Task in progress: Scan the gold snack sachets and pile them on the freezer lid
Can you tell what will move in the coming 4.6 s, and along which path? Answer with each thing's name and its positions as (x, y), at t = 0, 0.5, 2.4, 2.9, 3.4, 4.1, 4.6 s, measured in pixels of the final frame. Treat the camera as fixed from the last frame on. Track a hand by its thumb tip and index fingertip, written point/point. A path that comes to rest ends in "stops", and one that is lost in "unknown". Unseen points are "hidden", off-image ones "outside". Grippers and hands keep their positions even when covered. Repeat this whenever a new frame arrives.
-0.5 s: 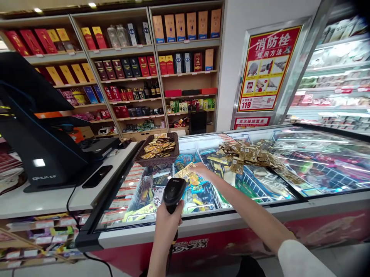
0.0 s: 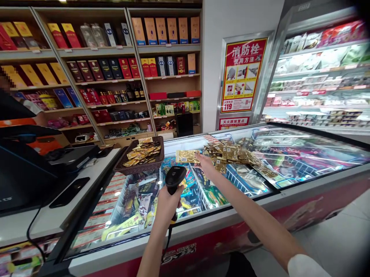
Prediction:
black handheld barcode scanner: (175, 180) (177, 174) hidden hidden (133, 208) (168, 170) (169, 167)
gold snack sachet: hidden hidden (135, 168) (133, 166) (158, 163) (188, 159) (186, 155)
right hand: (193, 154)/(194, 157) (196, 152)/(196, 156) (139, 168)/(142, 163) (140, 159)/(140, 160) (167, 161)/(166, 164) (192, 161)/(194, 157) (191, 156)/(191, 152)

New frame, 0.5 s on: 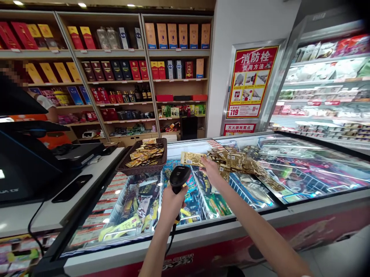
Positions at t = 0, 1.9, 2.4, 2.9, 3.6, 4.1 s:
black handheld barcode scanner: (179, 179) hidden hidden (132, 212) (171, 174) (171, 172)
gold snack sachet: hidden (137, 168) (135, 166) (160, 166) (191, 163) (189, 159)
right hand: (199, 157)/(199, 161) (141, 168)/(145, 163) (142, 159)/(142, 160) (169, 164)/(168, 167) (195, 166)/(197, 162) (194, 161)/(194, 157)

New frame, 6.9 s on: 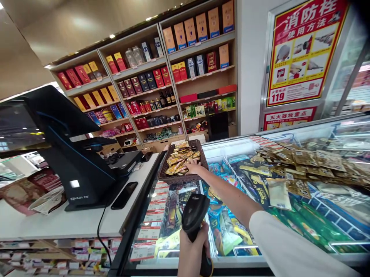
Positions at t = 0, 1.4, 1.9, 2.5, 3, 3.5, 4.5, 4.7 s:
black handheld barcode scanner: (194, 216) (225, 203) (227, 196) (227, 193) (229, 196) (230, 205) (209, 218) (206, 217)
gold snack sachet: hidden (236, 166) (239, 170) (235, 160) (238, 158) hidden hidden hidden
left hand: (207, 221)/(204, 225) (243, 217)/(237, 224) (244, 210)/(239, 214) (243, 203)/(239, 209) (246, 209)/(242, 222) (249, 217)/(242, 224) (225, 228)/(221, 237) (221, 225)/(218, 232)
right hand: (185, 176)/(183, 167) (241, 168)/(247, 169) (244, 170)/(249, 170) (240, 162)/(241, 160) (243, 160)/(245, 159) (278, 148)/(277, 149) unknown

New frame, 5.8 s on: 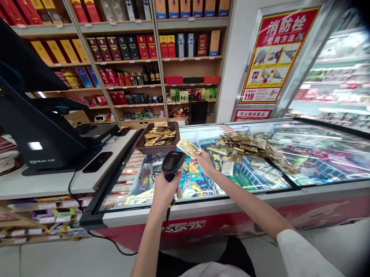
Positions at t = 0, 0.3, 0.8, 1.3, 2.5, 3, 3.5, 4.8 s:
black handheld barcode scanner: (172, 165) (187, 161) (190, 157) (194, 158) (169, 165) (162, 173) (166, 173) (166, 177)
gold snack sachet: (188, 148) (204, 139) (205, 141) (205, 141) hidden hidden hidden hidden
left hand: (183, 171)/(179, 175) (198, 167)/(192, 173) (198, 165)/(194, 173) (202, 164)/(198, 171) (181, 167)/(175, 178) (171, 174)/(169, 182) (174, 174)/(172, 183) (175, 179)/(171, 187)
right hand: (191, 151)/(193, 151) (208, 142)/(209, 143) (210, 143)/(213, 145) (211, 143)/(213, 145) (163, 135)/(163, 136) (158, 148)/(161, 142) (158, 144)/(163, 143) (163, 139)/(167, 136)

